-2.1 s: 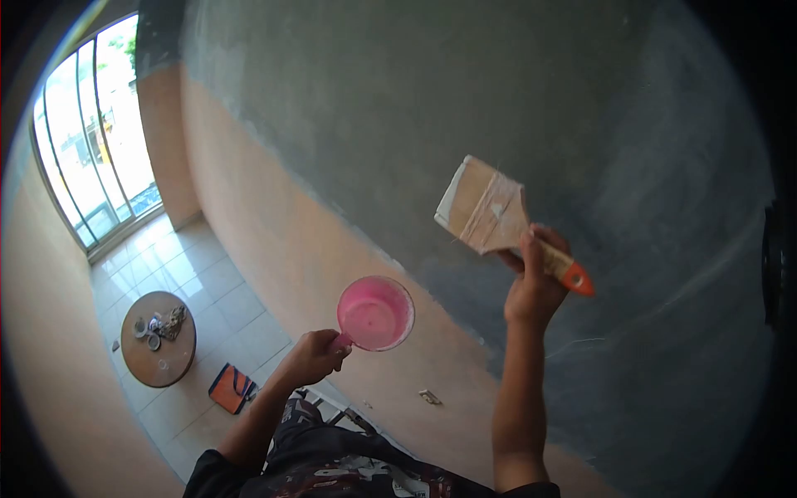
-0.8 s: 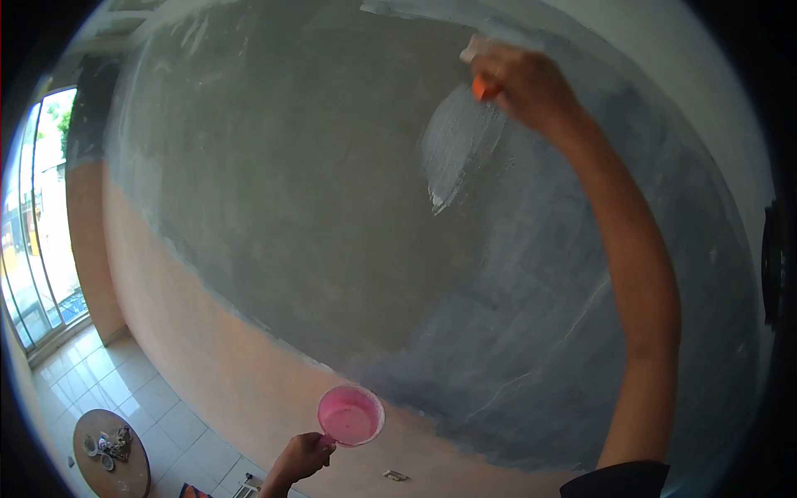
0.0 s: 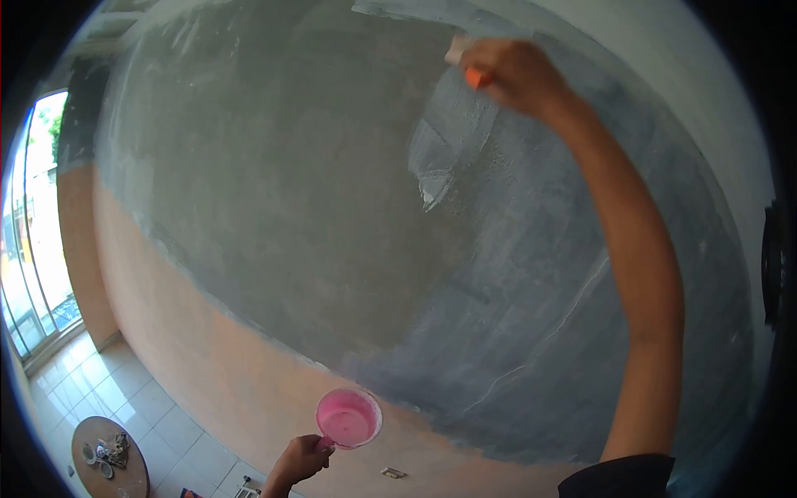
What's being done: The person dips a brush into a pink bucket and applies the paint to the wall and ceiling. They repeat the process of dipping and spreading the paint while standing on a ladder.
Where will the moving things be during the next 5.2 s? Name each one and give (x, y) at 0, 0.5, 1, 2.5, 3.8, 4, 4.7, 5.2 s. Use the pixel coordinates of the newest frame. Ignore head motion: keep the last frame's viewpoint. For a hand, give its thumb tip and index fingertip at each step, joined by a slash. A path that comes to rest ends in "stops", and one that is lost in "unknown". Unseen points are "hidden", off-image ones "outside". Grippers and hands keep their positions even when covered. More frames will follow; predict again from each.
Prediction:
wide paintbrush with orange-tipped handle: (466, 62) (532, 3) (517, 43) (492, 34) (413, 308) (516, 116) (458, 216) (388, 302)
pink plastic paint bucket with handle: (347, 418) (352, 419) (358, 417) (352, 422) (360, 430) stops
left hand: (330, 449)/(326, 455) (334, 448)/(329, 455) (339, 446)/(334, 452) (334, 450)/(328, 458) (340, 458)/(333, 466) stops
right hand: (475, 73)/(470, 70) (530, 11)/(525, 12) (527, 56)/(522, 52) (493, 37)/(497, 38) (429, 312)/(427, 312) (520, 122)/(525, 118) (468, 226)/(463, 221) (384, 328)/(387, 326)

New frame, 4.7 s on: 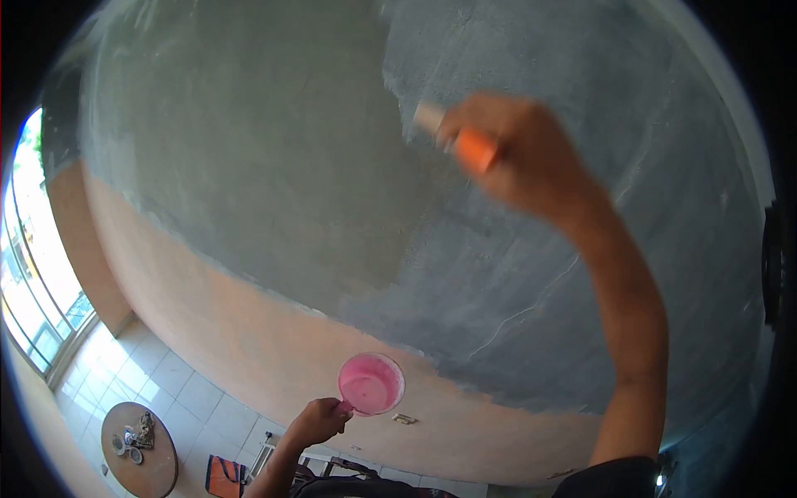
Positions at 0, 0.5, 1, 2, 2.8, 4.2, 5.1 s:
wide paintbrush with orange-tipped handle: (448, 131) (377, 241) (373, 233) (364, 214) (338, 144) (384, 253) (360, 381)
pink plastic paint bucket with handle: (371, 383) (365, 384) (357, 383) (360, 382) (349, 374) (353, 375) (340, 384)
left hand: (350, 412)/(343, 422) (346, 412)/(342, 422) (339, 413)/(336, 422) (340, 411)/(334, 420) (334, 407)/(329, 415) (335, 410)/(331, 417) (336, 416)/(329, 416)
right hand: (462, 142)/(454, 136) (375, 270)/(378, 267) (408, 7)/(410, 11) (379, 232)/(380, 233) (343, 152)/(345, 148) (385, 285)/(389, 287) (358, 382)/(358, 377)

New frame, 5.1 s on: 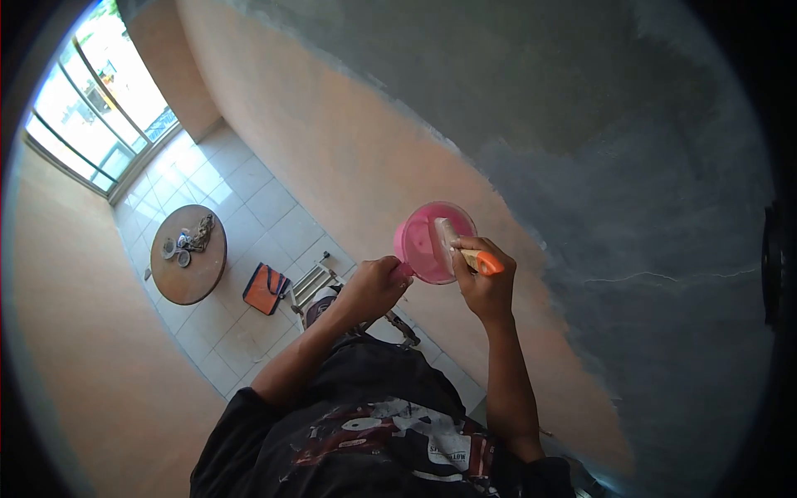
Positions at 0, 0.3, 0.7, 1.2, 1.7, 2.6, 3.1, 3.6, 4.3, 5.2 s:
wide paintbrush with orange-tipped handle: (458, 251) (451, 239) (448, 242) (458, 237) (478, 242) (501, 151) (457, 114) (404, 87) (419, 100) (438, 118)
pink plastic paint bucket with handle: (430, 242) (432, 240) (434, 243) (438, 234) (430, 226) (423, 208) (365, 213) (356, 209) (344, 209) (346, 207)
left hand: (409, 279)/(399, 275) (413, 279)/(405, 273) (405, 280)/(398, 274) (411, 269)/(403, 260) (412, 261)/(401, 264) (400, 249)/(394, 259) (354, 254)/(353, 263) (346, 250)/(343, 257) (335, 251)/(334, 256) (334, 251)/(330, 256)
right hand: (456, 252)/(459, 245) (443, 242)/(446, 236) (436, 247)/(438, 241) (450, 238)/(454, 232) (503, 250)/(501, 246) (518, 177)/(523, 169) (465, 133)/(462, 123) (411, 99)/(409, 91) (421, 109)/(421, 101) (443, 129)/(442, 120)

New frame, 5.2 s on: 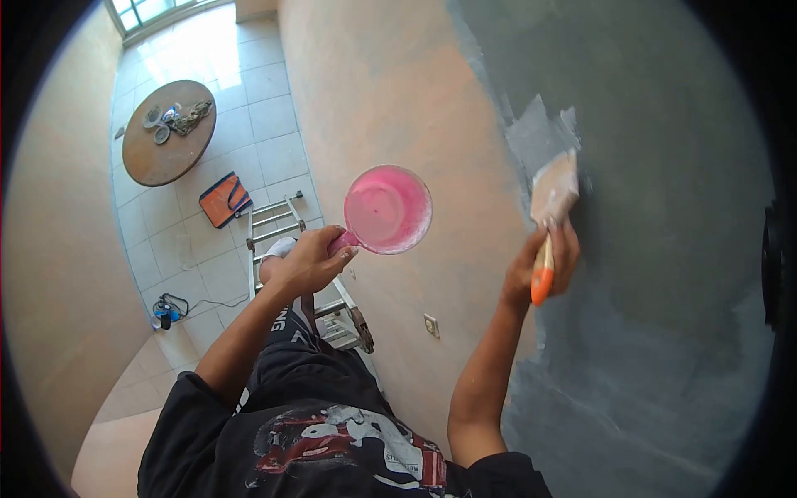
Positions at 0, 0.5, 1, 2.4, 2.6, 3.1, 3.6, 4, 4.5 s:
wide paintbrush with orange-tipped handle: (552, 212) (538, 193) (538, 202) (554, 236) (569, 266) (662, 335) (602, 317) (574, 292) (563, 292)
pink plastic paint bucket with handle: (387, 209) (398, 218) (401, 214) (412, 215) (415, 214) (435, 220) (428, 233) stops
left hand: (353, 251)/(343, 250) (362, 256)/(352, 254) (362, 254)/(356, 246) (375, 254)/(367, 245) (379, 254)/(371, 248) (398, 254)/(389, 250) (393, 266)/(384, 261) (399, 273)/(389, 269) (393, 271)/(382, 270)
right hand: (549, 224)/(554, 217) (534, 209)/(540, 199) (530, 219)/(536, 213) (557, 255)/(566, 248) (569, 281)/(575, 275) (656, 357)/(663, 351) (588, 332)/(595, 328) (573, 307)/(578, 301) (563, 300)/(568, 295)

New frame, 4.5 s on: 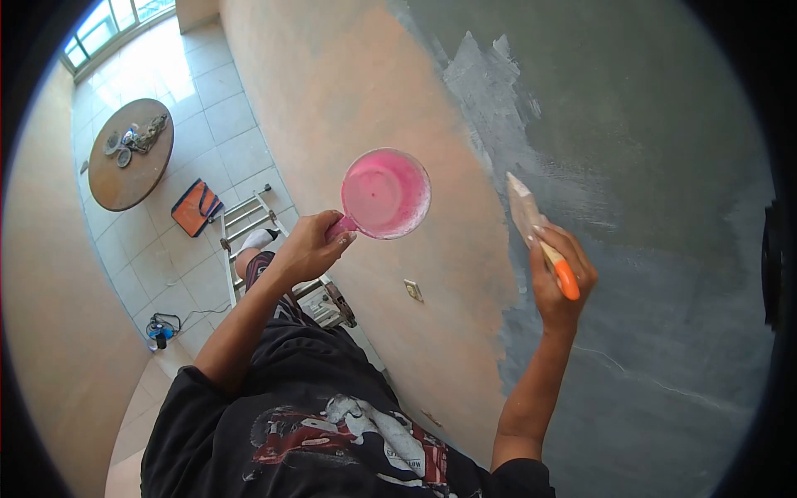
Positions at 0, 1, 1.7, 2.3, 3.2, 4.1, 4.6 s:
wide paintbrush with orange-tipped handle: (533, 227) (551, 231) (570, 250) (561, 256) (740, 328) (746, 278) hidden
pink plastic paint bucket with handle: (386, 194) (408, 202) (411, 210) (427, 220) (443, 238) (444, 239) (438, 234)
left hand: (351, 235)/(341, 237) (371, 241)/(362, 237) (374, 247)/(366, 245) (385, 252)/(375, 250) (400, 265)/(390, 260) (403, 267)/(393, 263) (396, 265)/(385, 261)
right hand: (535, 236)/(539, 228) (548, 250)/(551, 235) (560, 273)/(565, 264) (541, 285)/(545, 284) (737, 338)/(743, 335) (724, 285)/(731, 280) unknown

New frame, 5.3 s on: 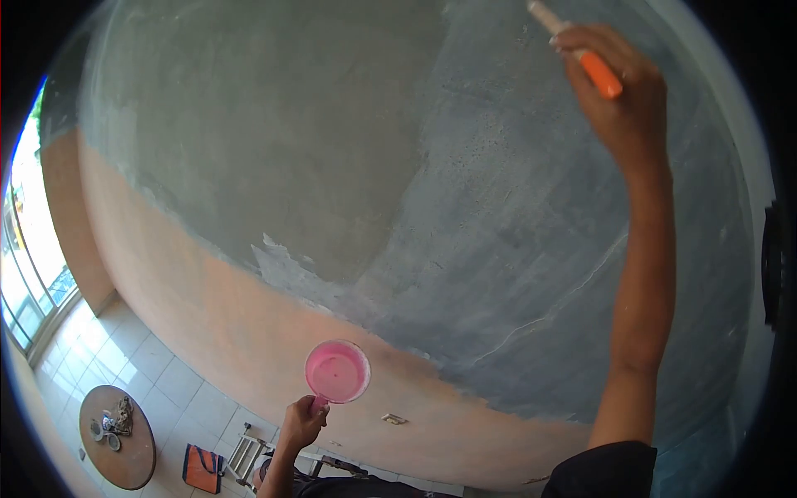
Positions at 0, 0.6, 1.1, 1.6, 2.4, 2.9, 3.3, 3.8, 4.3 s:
wide paintbrush with orange-tipped handle: (568, 40) (435, 160) (376, 252) (606, 37) (355, 375) (313, 372) (313, 372) (325, 373) (318, 378)
pink plastic paint bucket with handle: (337, 371) (344, 374) (338, 375) (344, 374) (321, 374) (309, 372) (304, 373) (313, 381) (318, 377)
left hand: (326, 407)/(323, 410) (331, 409)/(326, 412) (326, 410)/(321, 413) (330, 408)/(327, 411) (317, 412)/(309, 409) (309, 414)/(296, 408) (300, 411)/(292, 407) (308, 415)/(302, 413) (310, 413)/(302, 409)
right hand: (575, 60)/(571, 48) (445, 173)/(444, 167) (375, 281)/(380, 283) (604, 46)/(602, 36) (362, 381)/(360, 374) (306, 373)/(308, 371) (314, 374)/(311, 368) (316, 373)/(319, 370) (314, 381)/(315, 376)

